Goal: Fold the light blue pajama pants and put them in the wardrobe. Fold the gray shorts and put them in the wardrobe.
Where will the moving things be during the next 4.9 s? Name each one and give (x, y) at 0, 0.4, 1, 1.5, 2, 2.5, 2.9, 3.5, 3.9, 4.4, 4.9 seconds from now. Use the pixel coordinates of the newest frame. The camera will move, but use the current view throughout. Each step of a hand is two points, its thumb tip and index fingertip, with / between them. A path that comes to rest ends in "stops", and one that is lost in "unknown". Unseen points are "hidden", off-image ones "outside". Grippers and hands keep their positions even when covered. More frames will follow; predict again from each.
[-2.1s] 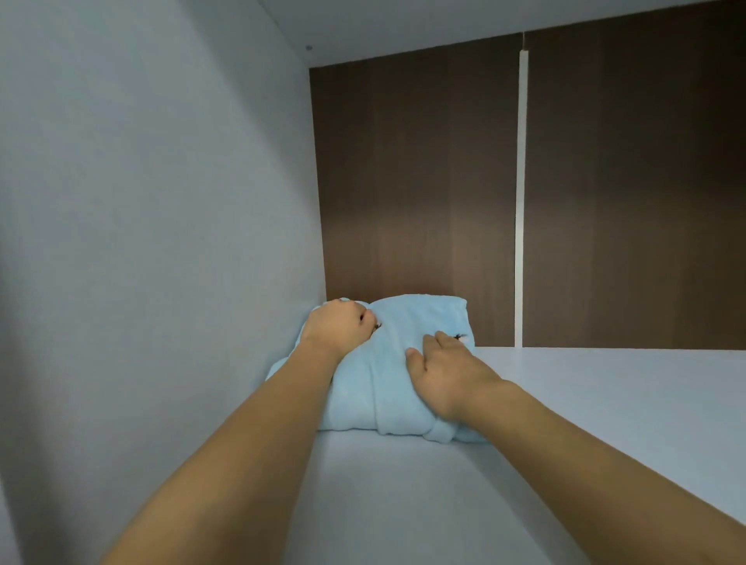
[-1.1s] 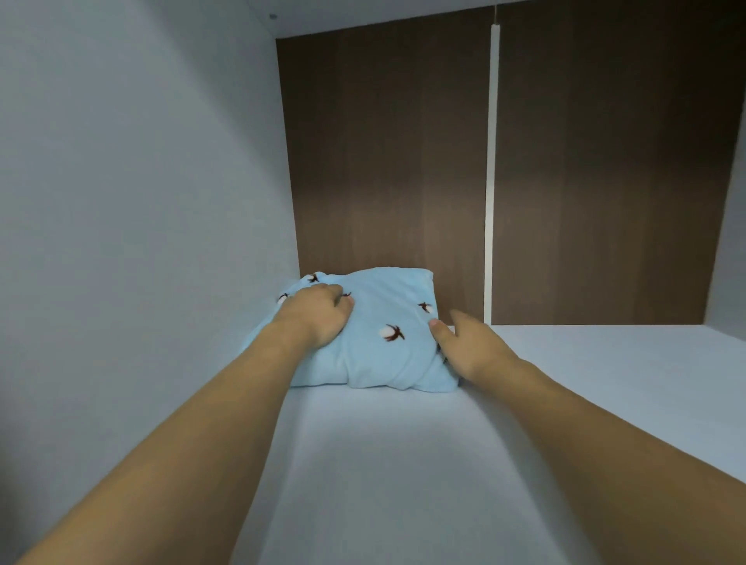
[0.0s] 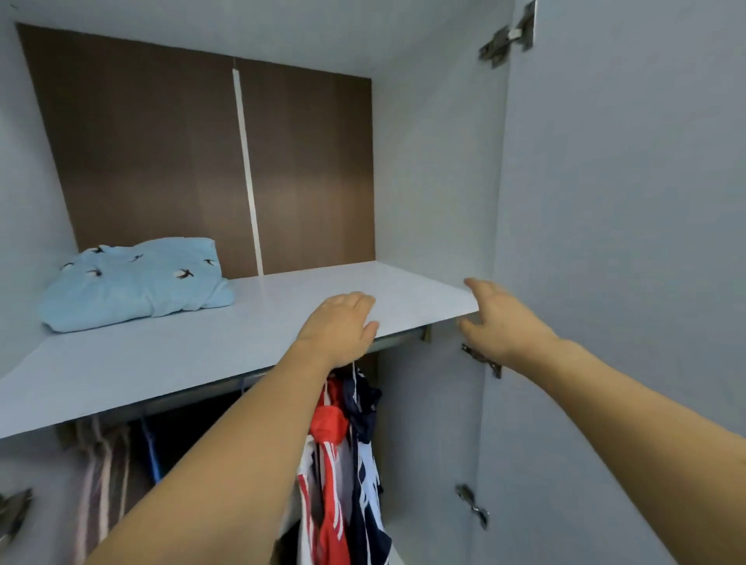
left hand: (375, 318)/(372, 291) (610, 373)/(599, 319) outside outside unknown
right hand: (464, 316)/(466, 278) outside unknown

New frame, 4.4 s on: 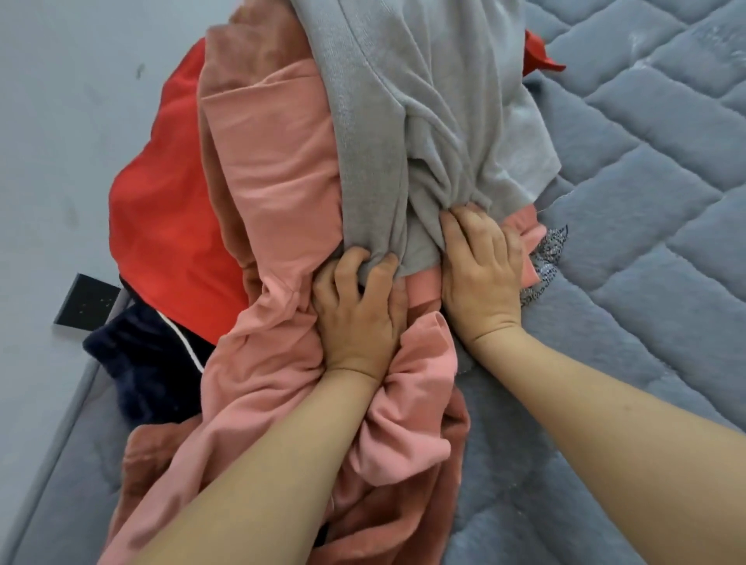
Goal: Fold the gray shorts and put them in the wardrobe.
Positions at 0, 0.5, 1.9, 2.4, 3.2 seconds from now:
gray shorts: (431, 128) (473, 298) hidden hidden outside
left hand: (391, 272)/(385, 263) (414, 370)/(402, 374) outside unknown
right hand: (457, 244)/(449, 212) (557, 437)/(546, 438) outside unknown

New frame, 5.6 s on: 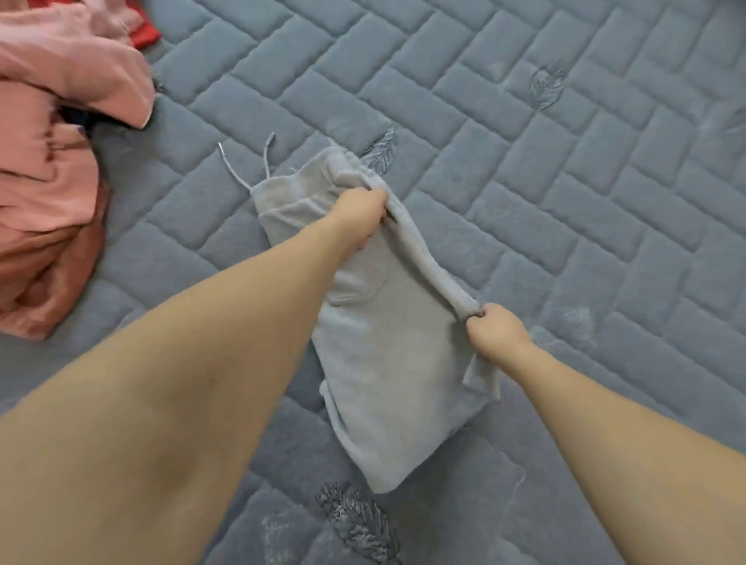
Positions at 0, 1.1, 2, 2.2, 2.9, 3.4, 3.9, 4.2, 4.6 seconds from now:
gray shorts: (385, 326) (390, 335) (405, 386) (376, 359) (353, 340) (719, 463) hidden hidden hidden
left hand: (373, 197)/(380, 212) (371, 391)/(334, 402) (420, 501)/(424, 455) (323, 350)/(315, 341) (302, 301)/(290, 306) (726, 282)/(582, 295) unknown
right hand: (475, 325)/(472, 328) (528, 379)/(524, 363) (519, 347)/(518, 355) (440, 266)/(432, 282) (371, 291)/(371, 276) outside unknown

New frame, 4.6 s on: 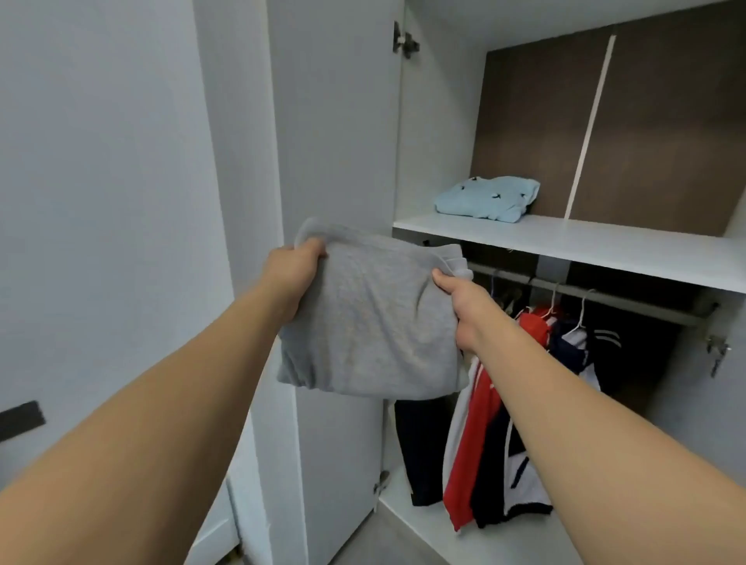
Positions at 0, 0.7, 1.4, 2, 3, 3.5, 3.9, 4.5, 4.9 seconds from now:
gray shorts: (373, 317) (509, 218) (614, 231) (644, 240) (655, 229) (654, 211) (654, 211) (654, 211) hidden
left hand: (322, 242)/(317, 255) (476, 162)/(472, 170) (576, 189)/(570, 180) (619, 229)/(616, 221) (636, 227)/(625, 221) (630, 190)/(625, 182) (627, 185)/(634, 162) outside unknown
right hand: (425, 273)/(422, 281) (555, 178)/(561, 188) (661, 185)/(723, 175) (657, 225)/(680, 222) (676, 212)/(689, 211) (683, 214)/(698, 198) (704, 203)/(739, 173) outside unknown

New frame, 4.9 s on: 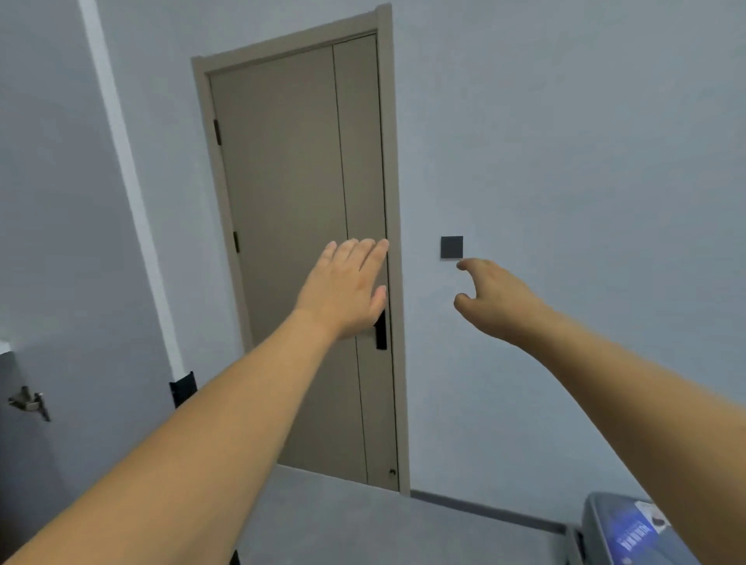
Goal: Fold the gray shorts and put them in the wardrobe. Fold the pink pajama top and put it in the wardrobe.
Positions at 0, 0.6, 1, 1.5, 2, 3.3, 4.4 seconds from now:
left hand: (381, 284)/(380, 237) (529, 297)/(530, 273) (615, 316)/(622, 296) (677, 313)/(688, 299) outside outside outside
right hand: (462, 289)/(461, 257) (592, 324)/(597, 307) (683, 348)/(690, 336) (732, 346)/(743, 339) outside outside outside

